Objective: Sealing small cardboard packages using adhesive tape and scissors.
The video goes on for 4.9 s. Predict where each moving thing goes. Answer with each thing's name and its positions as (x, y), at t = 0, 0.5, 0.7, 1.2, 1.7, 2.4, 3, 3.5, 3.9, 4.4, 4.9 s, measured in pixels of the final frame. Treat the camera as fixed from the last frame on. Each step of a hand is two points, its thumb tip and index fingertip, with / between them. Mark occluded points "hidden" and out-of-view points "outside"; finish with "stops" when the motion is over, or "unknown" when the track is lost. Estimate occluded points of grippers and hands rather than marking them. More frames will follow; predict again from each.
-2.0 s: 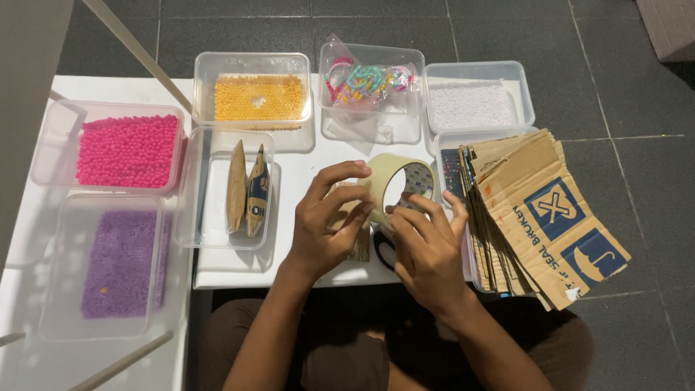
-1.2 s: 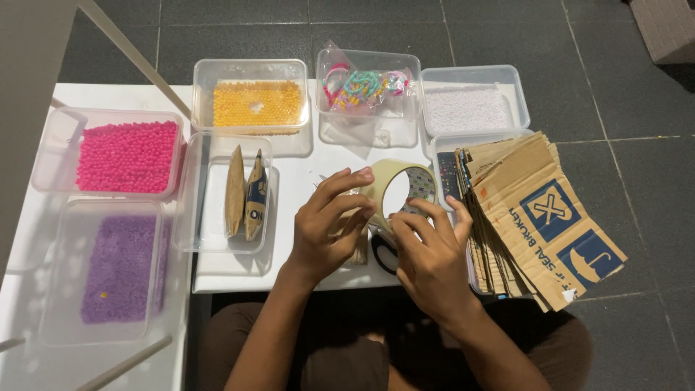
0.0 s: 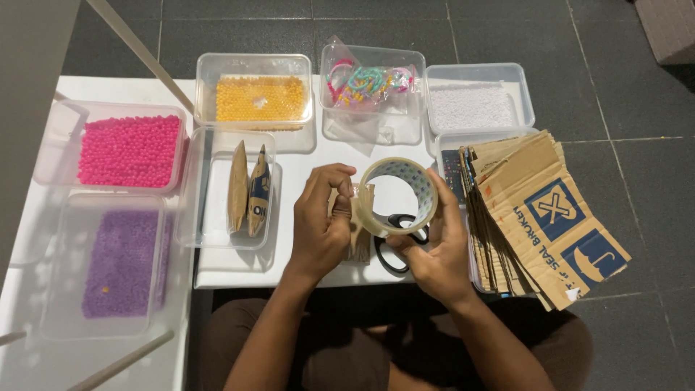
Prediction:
roll of clear adhesive tape: (396, 197) (410, 192) (432, 185) (416, 191) (400, 191) (379, 168) (369, 155) (350, 137) (350, 136) (349, 141) (343, 142)
black-handled scissors: (386, 235) (386, 235) (386, 235) (386, 235) (386, 235) (383, 229) (401, 211) (407, 202) (405, 208) (402, 214) (394, 220)
left hand: (343, 188)/(348, 204) (344, 194)/(354, 207) (355, 204)/(362, 209) (361, 206)/(331, 169) (346, 196)/(322, 173) (326, 180)/(300, 170) (315, 171)/(290, 168) (284, 162)/(264, 164) (282, 160)/(261, 162) (277, 165)/(254, 167) (267, 168)/(244, 172)
right hand: (381, 242)/(429, 173) (387, 234)/(442, 169) (405, 223)/(469, 167) (403, 222)/(449, 165) (413, 209)/(437, 164) (387, 255)/(382, 223) (409, 236)/(400, 194) (391, 239)/(412, 207) (391, 238)/(409, 213) (389, 242)/(404, 220) (395, 233)/(382, 230)

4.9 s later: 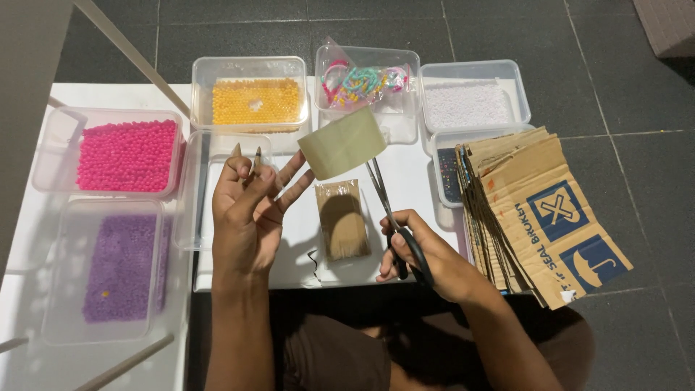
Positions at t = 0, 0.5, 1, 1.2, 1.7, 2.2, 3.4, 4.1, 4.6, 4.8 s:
roll of clear adhesive tape: (341, 142) (350, 160) (338, 140) (339, 140) (370, 151) (390, 154) (393, 154) (392, 147) stops
black-handled scissors: (392, 220) (404, 216) (402, 231) (376, 262) (369, 241) (375, 223) (379, 219) (377, 220) (380, 212) (389, 212)
cut piece of clear tape: hidden hidden hidden hidden hidden hidden hidden (341, 173) (320, 170) (309, 171)
left hand: (265, 170)/(242, 174) (270, 178)/(246, 177) (267, 172)/(248, 169) (271, 172)/(252, 172) (299, 176)/(284, 168) (326, 164)/(306, 162) (337, 156)/(315, 156) (334, 154)/(311, 151) (324, 165)/(304, 158) (302, 163)/(286, 156)
right hand: (395, 232)/(382, 229) (405, 234)/(391, 219) (420, 285)/(386, 243) (401, 297)/(369, 272) (384, 272)/(360, 252) (385, 241)/(364, 234) (378, 232)/(365, 226) (370, 247)/(375, 227) (374, 247)/(386, 219) (384, 245)/(395, 218)

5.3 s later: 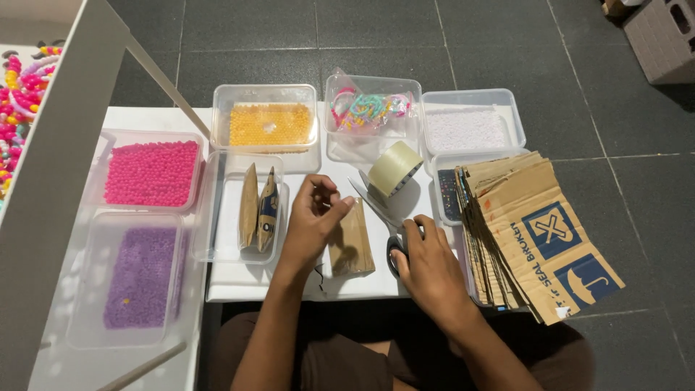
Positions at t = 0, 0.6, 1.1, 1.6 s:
cut piece of clear tape: (335, 201) (382, 229) (387, 227) (388, 224)
left hand: (354, 201)/(336, 190) (384, 237)/(373, 216) (379, 231)/(376, 218) (379, 230)/(373, 223)
right hand: (396, 254)/(407, 225) (379, 257)/(392, 236) (381, 243)/(400, 223) (399, 235)/(405, 232)

